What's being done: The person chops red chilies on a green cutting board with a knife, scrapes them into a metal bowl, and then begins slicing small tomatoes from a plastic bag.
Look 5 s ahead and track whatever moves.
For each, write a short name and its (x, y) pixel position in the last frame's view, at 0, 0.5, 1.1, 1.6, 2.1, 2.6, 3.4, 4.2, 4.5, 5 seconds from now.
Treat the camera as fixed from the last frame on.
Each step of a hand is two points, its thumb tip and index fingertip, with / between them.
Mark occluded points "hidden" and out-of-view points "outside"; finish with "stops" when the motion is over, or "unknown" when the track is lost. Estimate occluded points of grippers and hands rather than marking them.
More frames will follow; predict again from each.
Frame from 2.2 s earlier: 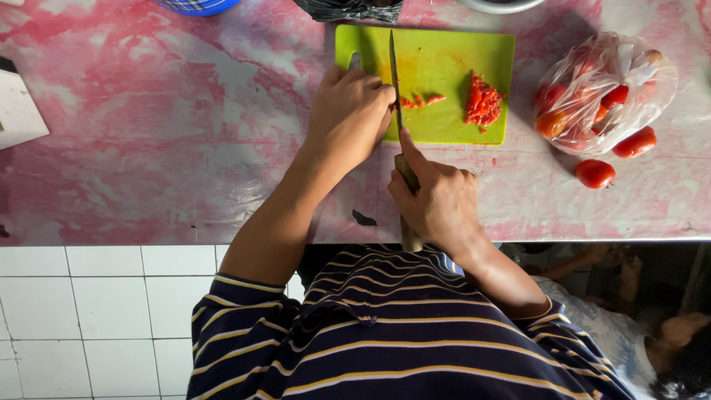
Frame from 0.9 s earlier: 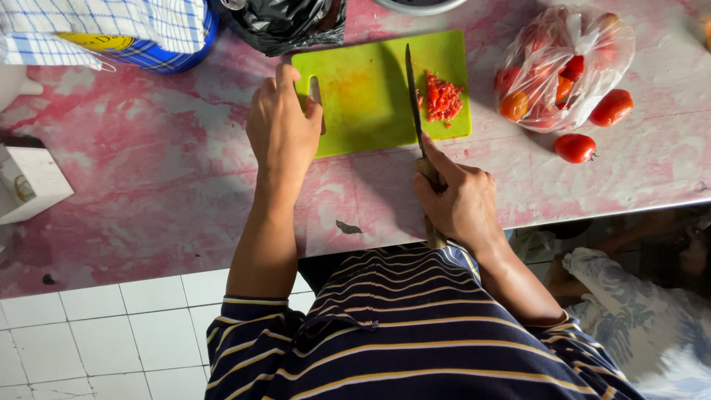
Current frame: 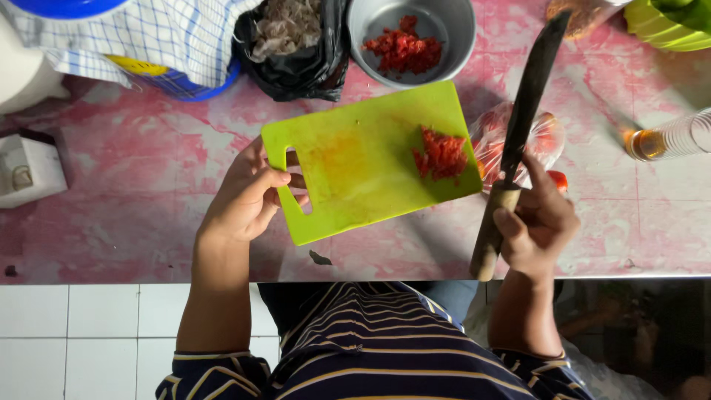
green plastic cutting board: (372, 161) outside outside (323, 2) (325, 9) (323, 8) (322, 14) (324, 14) (321, 12) (337, 20)
knife with wooden handle: (514, 150) (433, 5) (422, 24) (434, 39) (415, 47) (414, 50) (420, 50) (381, 60) (414, 51) (377, 59)
pile of chopped red chilies: (442, 154) outside outside outside outside outside outside outside outside (437, 1)
left hand: (286, 176)/(296, 137) (273, 47)/(267, 25) (276, 55)/(261, 25) (272, 59)/(255, 21) (272, 66)/(258, 30) (270, 66)/(252, 26) (271, 66)/(255, 29) (275, 64)/(263, 30) (268, 64)/(253, 28) (286, 70)/(274, 34)
right hand: (505, 207)/(530, 151) (430, 59)/(449, 8) (422, 65)/(435, 22) (429, 74)/(439, 46) (415, 85)/(424, 54) (414, 83)/(423, 54) (413, 83)/(424, 53) (384, 99)/(390, 59) (414, 81)/(422, 53) (383, 98)/(389, 56)

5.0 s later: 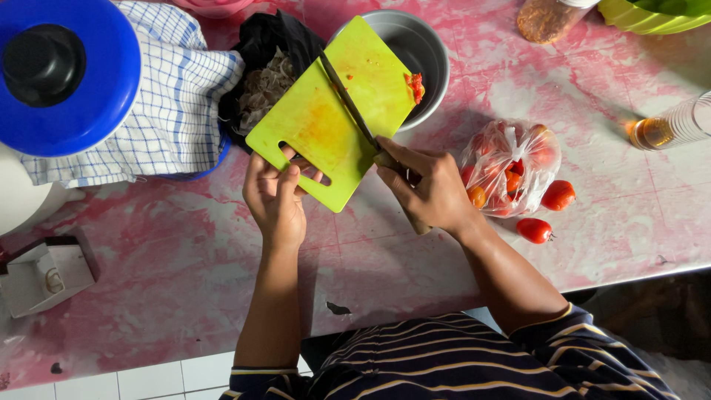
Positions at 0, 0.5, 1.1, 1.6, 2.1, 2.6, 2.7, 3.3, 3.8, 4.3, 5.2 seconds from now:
green plastic cutting board: (332, 114) (323, 111) (315, 110) (307, 106) (304, 101) (312, 105) (316, 107) (315, 115) (280, 102) (322, 109) (290, 95)
knife with wooden handle: (372, 141) (386, 136) (407, 132) (405, 130) (402, 128) (397, 119) (400, 116) (395, 107) (417, 111) (402, 96) (434, 111)
pile of chopped red chilies: (414, 87) (402, 88) stops
left hand: (294, 165)/(281, 138) (295, 164)/(278, 138) (287, 164)/(264, 136) (275, 160)/(249, 132) (272, 161)/(244, 133) (275, 163)/(251, 135) (278, 165)/(256, 136) (276, 164)/(257, 137) (249, 166)/(227, 144) (279, 164)/(260, 135) (265, 160)/(237, 136)
right hand: (384, 172)/(382, 136) (395, 166)/(394, 134) (405, 149)/(410, 124) (405, 150)/(410, 123) (407, 153)/(410, 122) (396, 155)/(409, 117) (401, 153)/(417, 116) (403, 138)/(406, 102) (431, 140)/(433, 109) (420, 110)/(418, 94) (450, 129)/(443, 114)

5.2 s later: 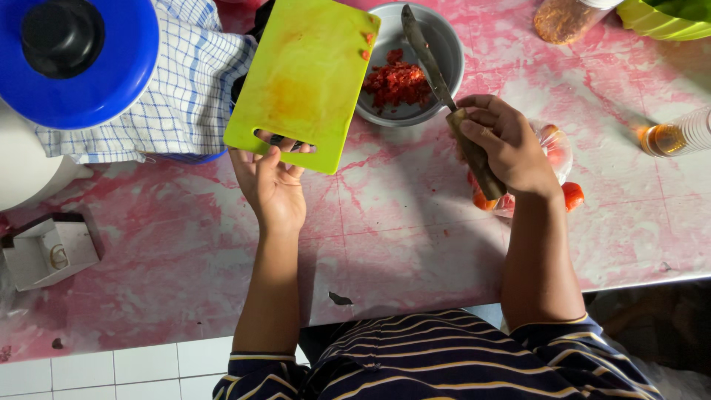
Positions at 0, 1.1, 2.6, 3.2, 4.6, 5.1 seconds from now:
green plastic cutting board: (303, 82) (316, 91) (329, 73) (333, 83) (313, 89) (320, 99)
knife with wooden handle: (450, 103) (430, 113) (440, 93) (439, 93) (406, 106) (405, 123)
left hand: (276, 147)/(248, 123) (294, 154)/(256, 125) (272, 154)/(277, 130) (280, 157)/(283, 136) (294, 152)/(254, 123) (298, 157)/(267, 128)
right hand: (465, 123)/(459, 107) (431, 136)/(433, 106) (446, 119)/(453, 93) (444, 115)/(449, 91) (418, 140)/(417, 105) (407, 142)/(411, 124)

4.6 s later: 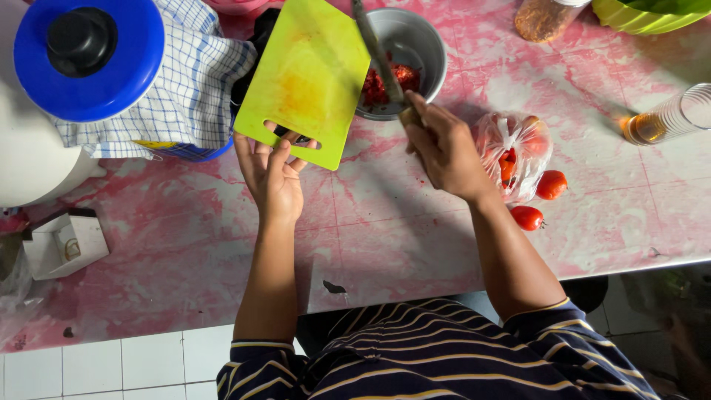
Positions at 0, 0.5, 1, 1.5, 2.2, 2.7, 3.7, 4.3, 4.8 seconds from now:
green plastic cutting board: (306, 80) (313, 90) (301, 104) (312, 188) (359, 177) (356, 184) stops
knife with wooden handle: (398, 96) (398, 113) (404, 108) (393, 194) (409, 178) (416, 193) stops
clear plastic bag of tomatoes: (512, 154) (512, 154) (512, 154) (512, 154) (512, 154) (512, 154) (488, 145) stops
small red tomato: (551, 184) (551, 184) (551, 184) (551, 184) (551, 184) (551, 184) (524, 179) (514, 184) (518, 165)
left hand: (286, 143)/(247, 115) (291, 147)/(260, 119) (259, 155)/(236, 130) (246, 216)/(244, 191) (307, 191)/(282, 159) (397, 187)/(407, 169) (481, 151)/(491, 140) (467, 141)/(475, 126) (476, 143)/(483, 114)
right hand: (409, 129)/(407, 94) (398, 131)/(403, 114) (406, 131)/(413, 107) (403, 219)/(402, 187) (419, 206)/(419, 171) (468, 196)/(479, 164) (520, 163)/(547, 142) (510, 166)/(542, 152) (526, 149)/(535, 129)

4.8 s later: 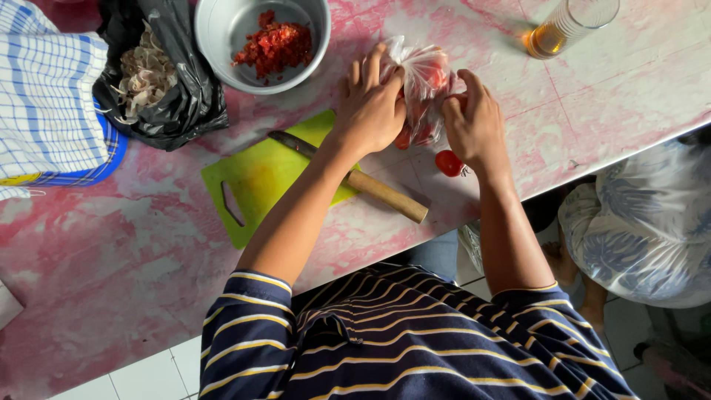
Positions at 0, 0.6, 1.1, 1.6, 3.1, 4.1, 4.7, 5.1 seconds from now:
small red tomato: (458, 104) (458, 117) (454, 121) (456, 119) (464, 109) (465, 110) (468, 109) (475, 111)
left hand: (400, 103)/(401, 67) (400, 95)/(411, 91) (395, 93)/(415, 83) (388, 96)/(410, 76) (388, 117)/(389, 91) (389, 118)/(379, 90) (385, 113)/(387, 76) (388, 115)/(392, 93)
right hand: (452, 100)/(460, 73) (437, 121)/(447, 88) (433, 132)/(435, 103) (433, 125)/(442, 96) (449, 108)/(461, 82) (447, 108)/(456, 79) (448, 108)/(456, 82) (454, 103)/(460, 82)

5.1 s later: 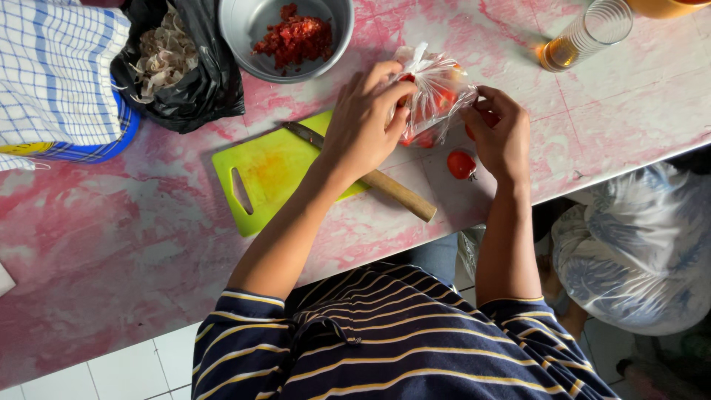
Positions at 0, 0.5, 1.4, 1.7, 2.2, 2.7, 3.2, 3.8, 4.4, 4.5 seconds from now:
knife with wooden handle: (359, 170) (359, 170) (359, 170) (359, 170) (302, 193) (280, 198) (280, 201) (274, 195) (275, 188) (272, 194)
clear plastic bag of tomatoes: (431, 96) (403, 100) stops
small red tomato: (482, 120) (408, 153) (292, 188) (273, 186) (269, 189) (274, 192) (274, 192) (263, 193) stops
left hand: (403, 113)/(410, 92) (405, 173)/(406, 125) (276, 193)/(288, 175) (261, 200)/(259, 167) (272, 204)/(255, 175) (277, 207)/(238, 169) (280, 208)/(259, 173) (267, 205)/(248, 176) (265, 206)/(247, 180) (260, 209)/(245, 181)
right hand: (465, 109)/(472, 90) (417, 133)/(412, 118) (297, 211)/(288, 166) (326, 192)/(319, 153) (311, 203)/(302, 173) (290, 208)/(266, 182) (289, 211)/(264, 178) (283, 205)/(265, 183) stops

